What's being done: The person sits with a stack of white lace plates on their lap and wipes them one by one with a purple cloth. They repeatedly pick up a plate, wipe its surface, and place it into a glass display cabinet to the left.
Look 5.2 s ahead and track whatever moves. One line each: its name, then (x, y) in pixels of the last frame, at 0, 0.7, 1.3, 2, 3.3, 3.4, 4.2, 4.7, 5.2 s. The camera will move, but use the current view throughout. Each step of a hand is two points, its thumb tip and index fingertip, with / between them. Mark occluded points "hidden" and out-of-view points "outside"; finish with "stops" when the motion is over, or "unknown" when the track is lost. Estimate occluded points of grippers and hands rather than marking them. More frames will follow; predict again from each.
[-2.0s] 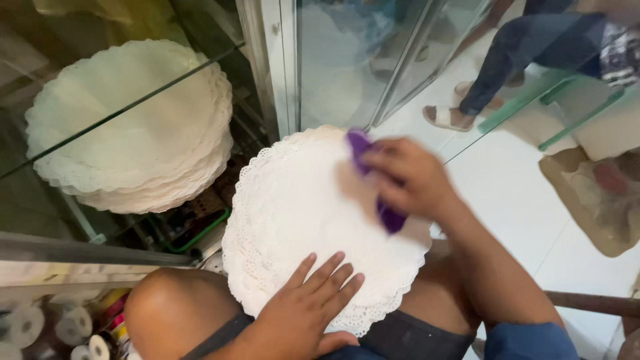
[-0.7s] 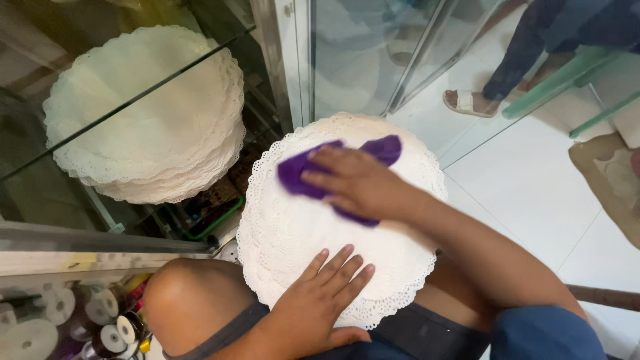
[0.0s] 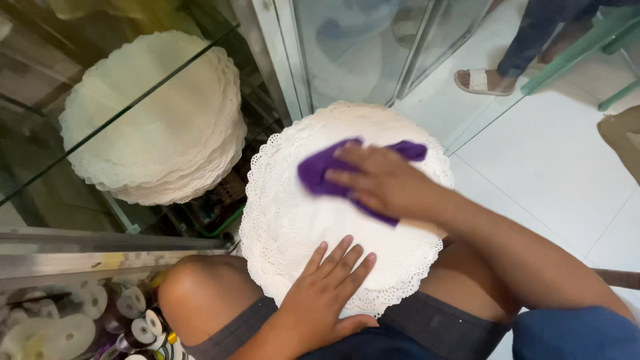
purple cloth: (355, 177) (345, 170) (372, 146) (369, 234) (393, 165) (424, 187) (462, 144) (457, 139) (458, 139)
white lace paper plate: (347, 205) (347, 205) (347, 205) (347, 205) (347, 205) (347, 205) (321, 197) (119, 97) (158, 105)
left hand: (379, 330)/(375, 263) (362, 319)/(352, 258) (300, 245)/(297, 237) (288, 205)/(300, 186) (306, 237)/(279, 173) (305, 237)/(277, 172) (241, 164)/(239, 163) (9, 90)/(33, 79) (91, 114)/(101, 117)
right hand: (352, 199)/(332, 180) (327, 194)/(304, 170) (388, 149)/(363, 127) (386, 271)/(385, 289) (405, 178)/(394, 163) (432, 196)/(419, 178) (476, 143)/(473, 120) (468, 135)/(460, 111) (470, 137)/(461, 117)

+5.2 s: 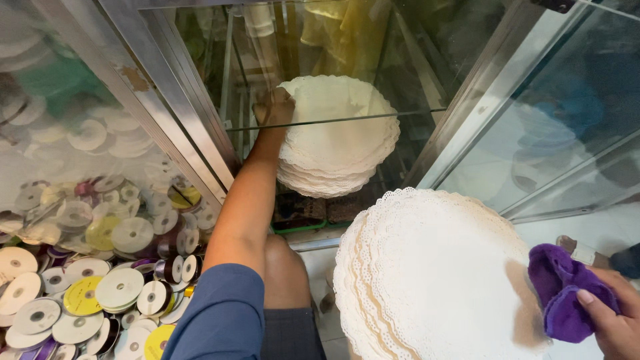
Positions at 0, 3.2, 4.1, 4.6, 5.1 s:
purple cloth: (568, 292) (566, 283) (560, 271) (544, 255) (630, 292)
white lace paper plate: (337, 122) (322, 122) stops
left hand: (290, 103)/(293, 108) (369, 149)/(358, 122) (343, 143)/(328, 121) (387, 218)/(395, 189) (392, 224)/(401, 199)
right hand: (583, 298)/(582, 274) (533, 275)/(527, 272) (554, 256)/(527, 257) (555, 265)/(570, 243) outside

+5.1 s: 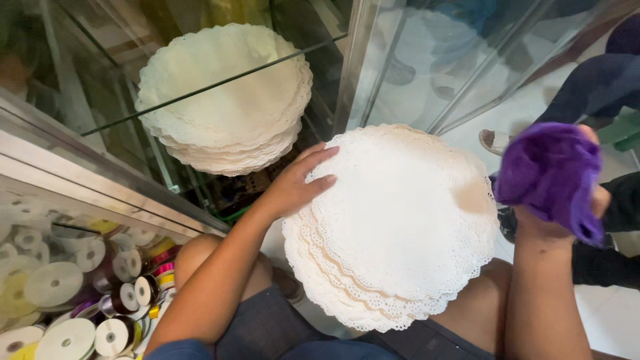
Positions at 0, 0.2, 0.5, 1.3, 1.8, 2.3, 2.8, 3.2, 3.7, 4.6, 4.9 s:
purple cloth: (552, 178) (555, 186) (496, 199) (498, 212) (473, 214) (441, 218) (399, 222) (372, 221) (365, 203) (351, 195) (387, 155)
left hand: (333, 183)/(335, 153) (325, 175)/(321, 147) (327, 159)/(330, 148) (300, 161)/(311, 156) (362, 281)/(372, 252) (366, 289)/(371, 251) (364, 278)/(364, 263) (359, 273)/(353, 268) (361, 290)/(366, 274) (367, 300)/(368, 262) (371, 302)/(368, 260)
right hand: (594, 192)/(582, 142) (579, 186)/(579, 158) (513, 190)/(507, 185) (521, 193)/(518, 199) unknown

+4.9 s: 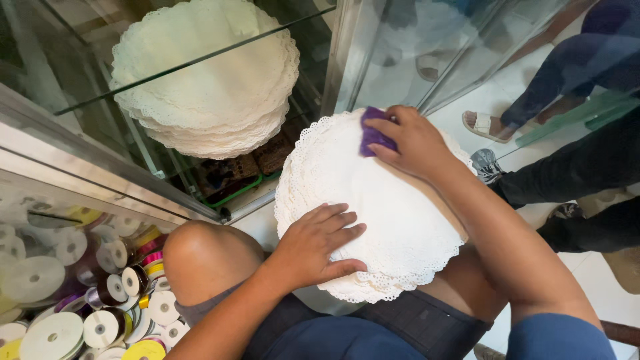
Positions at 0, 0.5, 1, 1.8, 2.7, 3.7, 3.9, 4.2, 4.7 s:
purple cloth: (378, 132) (366, 195) (352, 208) (391, 214) (384, 153) (413, 161) (434, 199) (394, 175) (364, 209)
left hand: (367, 274)/(362, 235) (341, 233)/(333, 180) (338, 259)/(325, 178) (334, 226)/(350, 194) (362, 229)/(351, 187) (365, 232)/(343, 181) (354, 234)/(337, 175) (341, 232)/(324, 167) (339, 237)/(322, 170)
right hand: (372, 156)/(367, 129) (363, 221)/(350, 194) (343, 243)/(331, 214) (380, 242)/(369, 212) (375, 179)/(370, 152) (407, 183)/(402, 158) (434, 218)/(420, 188) (390, 191)/(382, 156) (370, 233)/(353, 211)

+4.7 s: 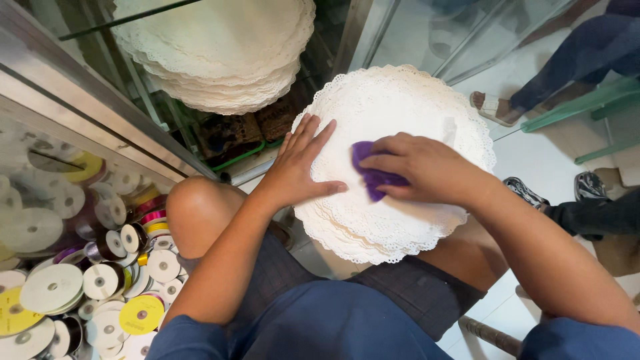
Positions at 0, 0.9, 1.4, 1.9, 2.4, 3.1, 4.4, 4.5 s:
purple cloth: (376, 169) (384, 209) (429, 164) (370, 161) (355, 165) (435, 131) (467, 102) (493, 102)
left hand: (347, 196)/(335, 129) (335, 183)/(363, 170) (350, 200)/(364, 176) (414, 264)/(410, 212) (421, 260)/(414, 210) (368, 165)/(383, 151) (355, 143)/(375, 128) (364, 157)/(382, 142)
right hand: (380, 193)/(364, 171) (373, 236)/(358, 215) (423, 188)/(419, 167) (369, 186)/(355, 166) (339, 192)/(323, 178) (428, 154)/(419, 135) (468, 116)/(465, 96) (496, 110)/(495, 89)

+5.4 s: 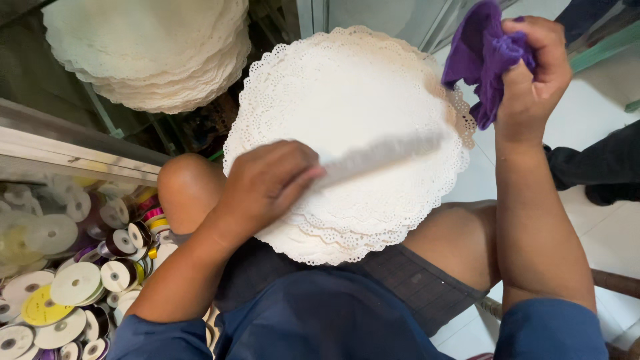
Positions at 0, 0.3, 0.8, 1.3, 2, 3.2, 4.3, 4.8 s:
purple cloth: (485, 62) (519, 62) (440, 181) (427, 188) (413, 197) (425, 202) (401, 148) (367, 179)
white lace paper plate: (350, 115) (345, 78) (334, 130) (329, 127) (321, 128) (326, 132) (318, 119) (346, 108)
left hand: (320, 177)/(314, 176) (246, 118)/(247, 119) (368, 194)/(362, 182) (385, 173)/(383, 178) (393, 175)/(382, 176) (374, 162)/(373, 156) (321, 117)/(330, 107) (284, 184)/(297, 171)
right hand: (507, 52)/(509, 35) (543, 83)/(520, 68) (403, 164)/(404, 166) (393, 184)/(393, 176) (382, 195)/(389, 183) (399, 165)/(424, 191) (355, 170)/(353, 142) (379, 169)/(382, 148)

